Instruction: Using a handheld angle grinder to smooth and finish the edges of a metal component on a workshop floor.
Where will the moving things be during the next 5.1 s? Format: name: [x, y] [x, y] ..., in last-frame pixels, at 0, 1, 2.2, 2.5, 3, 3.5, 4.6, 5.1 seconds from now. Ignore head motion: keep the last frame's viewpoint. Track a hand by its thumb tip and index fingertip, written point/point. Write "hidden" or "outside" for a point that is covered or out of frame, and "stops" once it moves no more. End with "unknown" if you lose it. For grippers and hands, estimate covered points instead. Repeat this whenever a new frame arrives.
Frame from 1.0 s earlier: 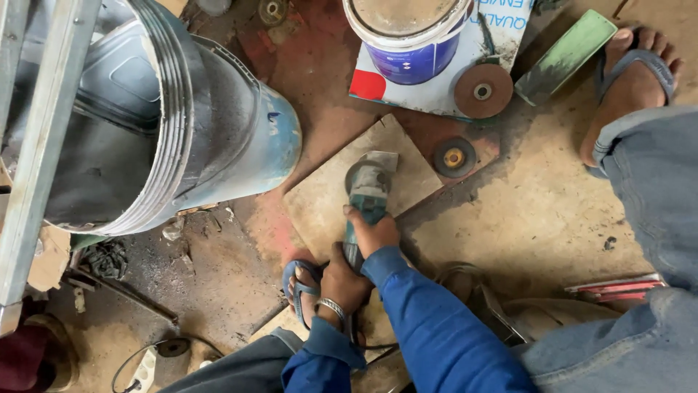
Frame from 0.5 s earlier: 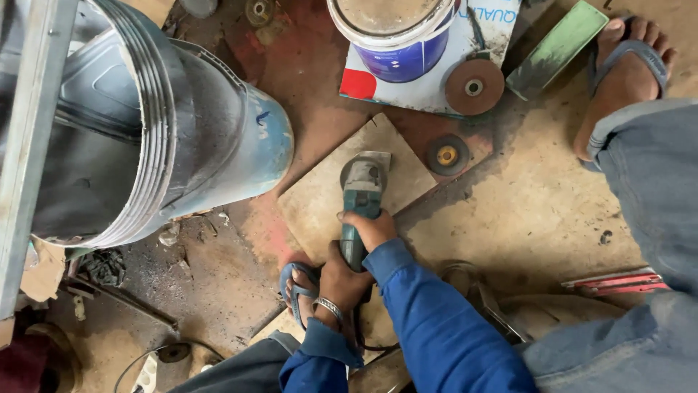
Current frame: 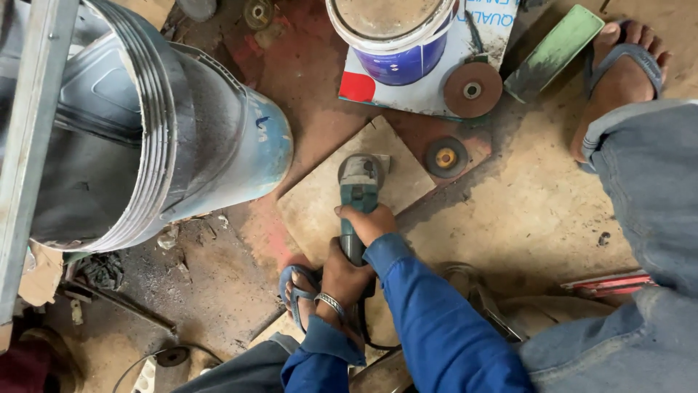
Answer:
left hand: [387, 263]/[353, 243] [380, 270]/[345, 247] [376, 271]/[340, 248] [383, 264]/[350, 242] [380, 262]/[346, 241] [378, 264]/[344, 243] [379, 275]/[345, 250] [376, 274]/[343, 252]
right hand: [335, 209]/[353, 211] [332, 212]/[353, 214] [324, 218]/[355, 215] [338, 209]/[358, 210] [333, 208]/[357, 209] [327, 211]/[349, 210] stops

